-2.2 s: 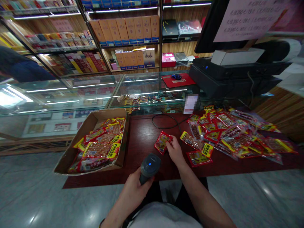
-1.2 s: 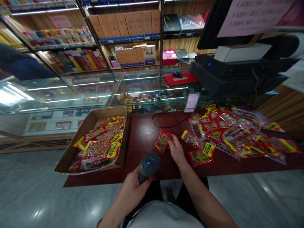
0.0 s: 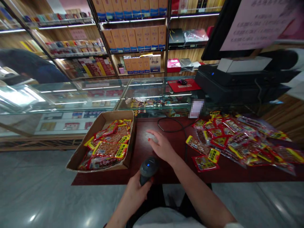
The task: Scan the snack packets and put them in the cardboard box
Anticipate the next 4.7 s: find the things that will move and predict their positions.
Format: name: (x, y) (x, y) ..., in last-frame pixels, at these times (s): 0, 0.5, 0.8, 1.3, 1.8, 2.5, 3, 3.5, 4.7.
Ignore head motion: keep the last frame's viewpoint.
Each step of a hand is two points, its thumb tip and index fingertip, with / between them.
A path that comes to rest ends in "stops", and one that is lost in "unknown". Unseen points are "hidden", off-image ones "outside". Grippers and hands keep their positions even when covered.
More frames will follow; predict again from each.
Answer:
gray handheld barcode scanner: (148, 169) (159, 165) (154, 167) (155, 166) (153, 167) (153, 169) (152, 171) (153, 167) (144, 175)
clear packet of dark snack: (200, 136) (200, 136) (200, 138) (201, 139) (199, 137) (143, 141) stops
long yellow-ended snack packet: (202, 149) (202, 149) (202, 149) (198, 144) (205, 152) (174, 148) (173, 148) (171, 149) (114, 140)
left hand: (153, 178)/(150, 179) (163, 175)/(160, 175) (158, 175)/(155, 176) (158, 176)/(155, 176) (155, 178)/(153, 177) (155, 181)/(154, 180) (153, 184)/(152, 185) (156, 179)/(154, 179) (145, 191)/(144, 189)
right hand: (149, 139)/(146, 132) (204, 147)/(203, 140) (201, 148)/(202, 140) (202, 149)/(206, 138) (202, 149)/(203, 141) (177, 147)/(172, 141) (177, 148)/(172, 143) (175, 149)/(171, 144) (147, 148)/(145, 138)

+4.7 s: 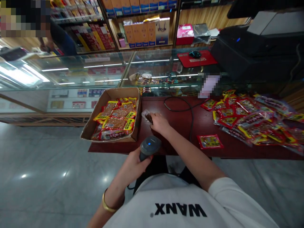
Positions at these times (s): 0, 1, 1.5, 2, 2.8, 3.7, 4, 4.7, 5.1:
gray handheld barcode scanner: (150, 147) (162, 145) (159, 144) (157, 147) (155, 149) (154, 134) (164, 133) (156, 150) (157, 158)
clear packet of dark snack: (148, 118) (184, 121) (181, 126) (181, 128) (181, 127) (120, 110) stops
small red snack packet: (209, 141) (209, 141) (209, 141) (209, 141) (209, 141) (209, 141) (207, 140) (179, 133) (175, 131)
left hand: (151, 159)/(150, 157) (163, 158)/(163, 156) (163, 154)/(160, 158) (164, 159)/(159, 163) (161, 161)/(157, 163) (159, 142)/(155, 144) (169, 143)/(164, 144) (156, 163)/(156, 162) (156, 170)/(158, 167)
right hand: (151, 125)/(149, 116) (179, 127)/(182, 121) (183, 126)/(185, 127) (184, 131)/(185, 130) (185, 130)/(185, 130) (205, 136)/(202, 130) (209, 145)/(207, 133) (180, 133)/(178, 126) (176, 130)/(171, 123)

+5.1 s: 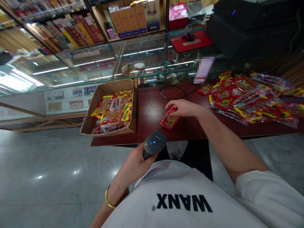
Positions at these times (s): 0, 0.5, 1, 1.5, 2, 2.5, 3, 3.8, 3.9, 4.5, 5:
gray handheld barcode scanner: (154, 144) (157, 142) (158, 140) (157, 139) (156, 139) (156, 138) (150, 138) (162, 130) (162, 130) (161, 129) (155, 130)
small red snack packet: (171, 118) (171, 118) (168, 116) (165, 121) (165, 120) (161, 109) (114, 107) hidden hidden hidden hidden
small red snack packet: hidden hidden hidden hidden hidden hidden hidden hidden hidden (205, 102) (197, 98)
long yellow-ended snack packet: hidden hidden hidden hidden hidden hidden hidden hidden (198, 99) (195, 111) (194, 108)
small red snack packet: (205, 89) (205, 89) (205, 89) (205, 89) (205, 89) (205, 89) (205, 89) (201, 87) (196, 89) stops
left hand: (155, 154)/(156, 152) (157, 152)/(159, 150) (157, 151)/(159, 147) (159, 148)/(159, 145) (158, 148)/(158, 146) (158, 148)/(158, 148) (153, 146)/(153, 145) (164, 138)/(164, 138) (164, 138)/(164, 138) (162, 137)/(163, 137) (157, 138)/(156, 139)
right hand: (172, 117)/(166, 111) (172, 115)/(164, 110) (170, 112)/(162, 108) (165, 117)/(156, 110) (164, 112)/(158, 112) (165, 106)/(161, 98) (146, 102)/(145, 91) (201, 101)/(202, 95) (197, 105)/(196, 98) (209, 107)/(206, 102) (191, 102)/(195, 97)

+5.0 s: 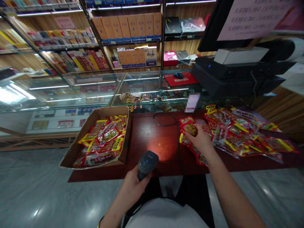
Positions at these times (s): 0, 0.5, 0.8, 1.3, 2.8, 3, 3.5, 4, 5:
small red snack packet: (190, 130) (165, 139) (165, 137) (165, 137) (108, 135) stops
small red snack packet: hidden (188, 132) (188, 132) (188, 132) (187, 127) (194, 119) (163, 134) (164, 136) (163, 133)
right hand: (184, 132)/(188, 127) (167, 139)/(169, 137) (168, 138)/(169, 136) (167, 139)/(169, 136) (187, 127)/(187, 122) (193, 119)/(195, 118) (169, 132)/(166, 132) (168, 133)/(166, 134) (167, 130)/(166, 131)

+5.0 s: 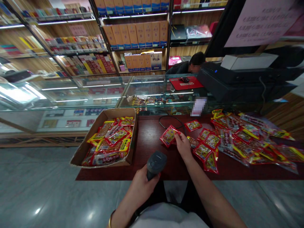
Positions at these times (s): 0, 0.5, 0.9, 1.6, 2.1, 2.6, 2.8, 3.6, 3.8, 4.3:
gray handheld barcode scanner: (156, 164) (151, 166) (153, 161) (152, 174) (149, 182) (147, 171) (151, 169) (159, 169) (158, 168) (160, 166)
small red snack packet: (169, 136) (117, 134) stops
small red snack packet: (202, 151) (202, 151) (200, 152) (203, 144) (185, 150) (171, 143) (175, 143) (173, 141) stops
left hand: (158, 174)/(157, 174) (155, 176)/(152, 180) (156, 171)/(154, 173) (155, 188)/(153, 189) (151, 195)/(149, 197) (150, 184)/(150, 183) (153, 181)/(154, 181) (160, 182)/(162, 181) (160, 180)/(161, 180) (162, 178)/(163, 178)
right hand: (174, 132)/(173, 133) (151, 129)/(149, 124) (202, 159)/(199, 144) (206, 143)/(204, 137) (188, 155)/(190, 154) (174, 148)/(174, 140) (173, 147)/(181, 135) (177, 144)/(172, 141) (176, 145)/(172, 142) (176, 145)/(172, 144)

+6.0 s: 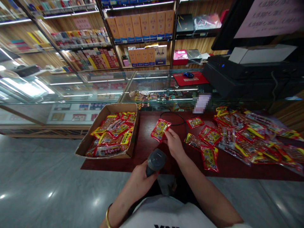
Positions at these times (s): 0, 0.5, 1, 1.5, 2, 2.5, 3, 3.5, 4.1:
gray handheld barcode scanner: (156, 161) (149, 162) (160, 160) (158, 161) (158, 161) (154, 160) (155, 160) (155, 162) (151, 161)
small red snack packet: (161, 129) (120, 131) (120, 131) (120, 131) (120, 131) (120, 131) (120, 131) (120, 131) hidden
long yellow-ended snack packet: (196, 142) (196, 142) (196, 142) (196, 136) (217, 126) (185, 140) (174, 145) (173, 142) (121, 127)
left hand: (157, 173)/(158, 171) (152, 171)/(151, 172) (161, 171)/(161, 171) (158, 172)/(159, 171) (159, 171)/(160, 170) (155, 170)/(156, 169) (155, 171)/(157, 170) (156, 173)/(158, 172) (152, 172)/(152, 172)
right hand: (162, 129)/(160, 129) (175, 133)/(172, 126) (197, 144)/(193, 134) (198, 141)/(195, 133) (222, 125)/(219, 119) (185, 135)/(181, 127) (179, 145)/(171, 136) (177, 144)/(169, 134) (130, 124)/(133, 113)

